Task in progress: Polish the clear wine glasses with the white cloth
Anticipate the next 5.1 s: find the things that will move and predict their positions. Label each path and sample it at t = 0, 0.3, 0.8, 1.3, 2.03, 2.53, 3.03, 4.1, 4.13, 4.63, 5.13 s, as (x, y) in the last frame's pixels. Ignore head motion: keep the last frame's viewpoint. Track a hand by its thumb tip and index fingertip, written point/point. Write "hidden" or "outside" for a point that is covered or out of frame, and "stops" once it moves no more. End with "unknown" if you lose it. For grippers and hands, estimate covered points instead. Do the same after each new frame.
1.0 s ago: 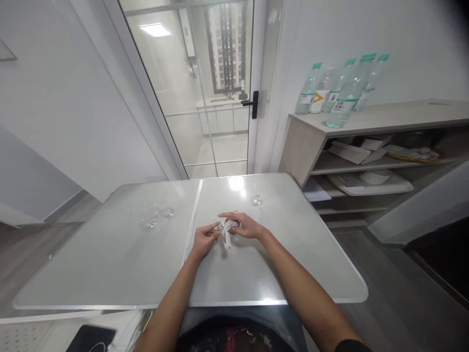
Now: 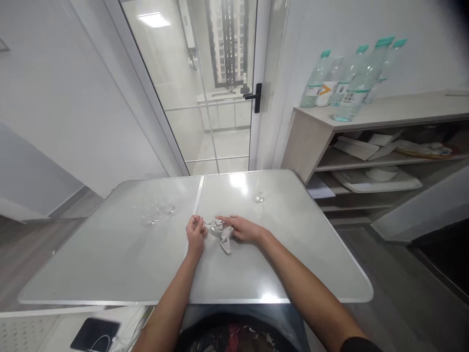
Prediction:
white cloth: (226, 237) (231, 217) (224, 222) (226, 217) (219, 230) (226, 217) (219, 229) (223, 234) (223, 234) (226, 219) (228, 227)
clear wine glass: (215, 227) (217, 221) (216, 221) (221, 227) (215, 226) (221, 226) (219, 218) (212, 220) (212, 220) (206, 216) (214, 227)
left hand: (203, 218)/(200, 225) (203, 217)/(203, 225) (201, 216)/(201, 225) (208, 218)/(207, 224) (207, 220)/(207, 226) (207, 216)/(209, 224) (222, 223)/(220, 223) (207, 217)/(215, 213) (208, 216)/(214, 213) (208, 221)/(203, 211) (222, 235)/(214, 216)
right hand: (229, 231)/(217, 216) (229, 216)/(224, 206) (230, 220)/(226, 212) (231, 217)/(228, 218) (222, 229)/(215, 218) (229, 216)/(220, 208) (219, 231)/(216, 215) (219, 232)/(221, 231) (219, 233)/(221, 231) (227, 218)/(223, 216) (228, 222)/(227, 221)

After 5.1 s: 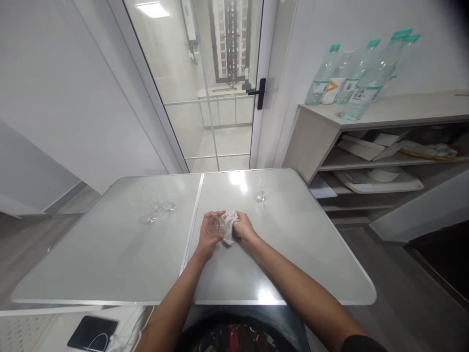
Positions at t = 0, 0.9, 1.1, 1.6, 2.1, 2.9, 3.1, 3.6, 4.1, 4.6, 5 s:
white cloth: (229, 226) (226, 227) (225, 242) (224, 244) (239, 220) (238, 220) (237, 220) (228, 226) (226, 236) (233, 226) hidden
clear wine glass: (215, 226) (212, 217) (214, 218) (216, 213) (245, 190) stops
clear wine glass: (168, 200) (168, 200) (168, 200) (168, 200) (168, 200) (168, 200) (168, 200) (168, 200) (168, 204) (193, 212) (216, 221)
left hand: (224, 234)/(216, 215) (217, 224)/(206, 209) (220, 223)/(206, 207) (224, 220)/(209, 204) (218, 216)/(211, 209) (214, 215)/(211, 210) (213, 215)/(211, 211) (181, 209)/(173, 209) (175, 199)/(166, 200) (200, 211)/(193, 204) (218, 229)/(211, 217)
right hand: (229, 221)/(228, 220) (230, 227)/(228, 224) (229, 238)/(218, 228) (227, 238)/(223, 229) (245, 219)/(243, 202) (245, 219)/(243, 201) (245, 219)/(243, 202) (238, 221)/(235, 217) (233, 236)/(222, 216) (232, 210)/(237, 218) unknown

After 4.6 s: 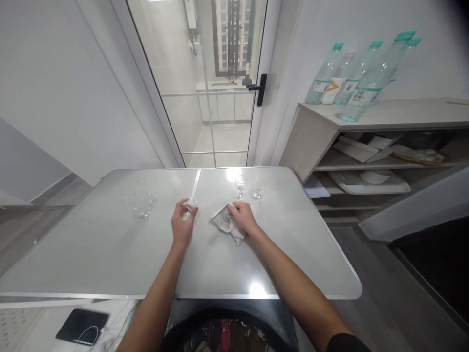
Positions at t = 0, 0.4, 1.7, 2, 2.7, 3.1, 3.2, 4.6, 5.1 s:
white cloth: (228, 223) hidden (219, 218) (218, 213) (220, 215) (225, 210) (222, 210) (225, 214) (224, 214)
clear wine glass: (188, 208) (211, 217) (213, 222) (210, 219) (212, 219) (214, 214) (213, 214) (215, 217) (215, 218)
left hand: (195, 207)/(188, 200) (213, 225)/(206, 213) (214, 233)/(210, 218) (210, 228)/(208, 214) (197, 221)/(195, 223) (207, 226)/(201, 224) (208, 227)/(200, 225) (205, 223)/(202, 226) (207, 222)/(201, 227)

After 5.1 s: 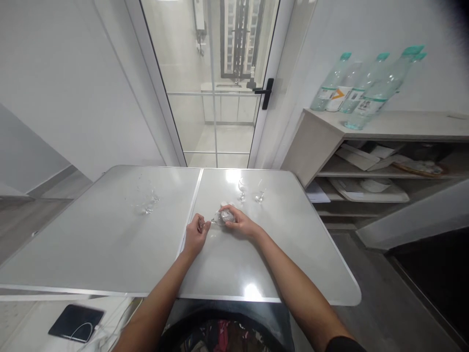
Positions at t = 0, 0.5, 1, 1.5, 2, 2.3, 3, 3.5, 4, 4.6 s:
white cloth: (226, 215) (225, 216) (225, 207) (228, 206) (231, 210) (233, 209) (226, 222) (217, 209) (226, 225) (223, 222)
clear wine glass: (220, 218) (219, 218) (219, 217) (219, 218) (221, 214) (215, 212) (224, 226) (218, 221) (220, 228) (214, 224)
left hand: (209, 222)/(203, 227) (207, 220)/(200, 227) (209, 220)/(201, 228) (206, 218)/(202, 225) (213, 224)/(213, 231) (209, 221)/(209, 228) (216, 234)/(218, 232) (211, 228)/(213, 229) (215, 232)/(218, 230) (212, 230)/(214, 228)
right hand: (226, 224)/(221, 212) (227, 225)/(219, 208) (221, 223)/(219, 213) (219, 224)/(218, 213) (221, 219)/(225, 207) (229, 217)/(227, 206) (226, 217)/(225, 222) (227, 227)/(218, 229) (227, 224)/(222, 223) (224, 226)/(219, 213)

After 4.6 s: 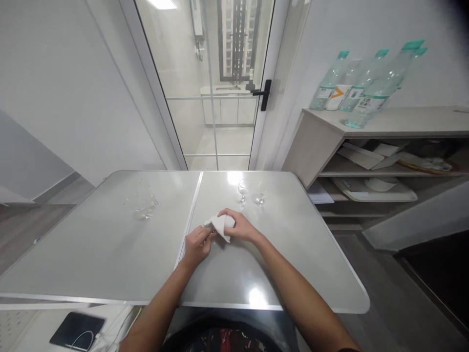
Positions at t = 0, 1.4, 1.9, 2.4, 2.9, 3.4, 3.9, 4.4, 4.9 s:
white cloth: (223, 226) (228, 221) (228, 215) (220, 217) (213, 223) (213, 232) (214, 231) (209, 257) (222, 262)
clear wine glass: (214, 228) (220, 225) (216, 218) (215, 217) (211, 217) (201, 221) stops
left hand: (212, 234)/(214, 233) (212, 233)/(214, 232) (207, 227)/(208, 227) (210, 228)/(210, 235) (214, 233)/(206, 216) (201, 228)/(199, 211) stops
right hand: (224, 230)/(219, 217) (228, 224)/(219, 215) (225, 213)/(226, 203) (224, 225)/(214, 217) (212, 227)/(213, 224) (219, 222)/(215, 232) (211, 234)/(216, 236) (212, 231)/(217, 237) (214, 227)/(219, 236)

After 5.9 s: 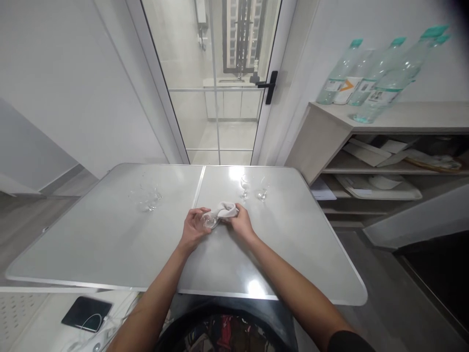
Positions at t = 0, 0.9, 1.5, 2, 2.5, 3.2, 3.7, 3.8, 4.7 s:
white cloth: (226, 210) (221, 224) (216, 240) (233, 228) (250, 234) (216, 218) (225, 226) (225, 225) (214, 226)
clear wine glass: (210, 219) (201, 219) (205, 219) (241, 204) (268, 203) stops
left hand: (210, 232)/(200, 214) (200, 227)/(193, 204) (210, 225)/(203, 205) (193, 219)/(195, 202) (199, 217)/(200, 207) (210, 219)/(210, 217) (215, 238)/(220, 226) (217, 230)/(217, 226) (209, 225)/(209, 221)
right hand: (222, 217)/(225, 210) (225, 221)/(225, 219) (221, 244)/(207, 230) (239, 234)/(236, 215) (255, 232)/(256, 216) (217, 214)/(215, 214) (234, 199)/(225, 206) (229, 202)/(222, 209) (232, 210)/(232, 214)

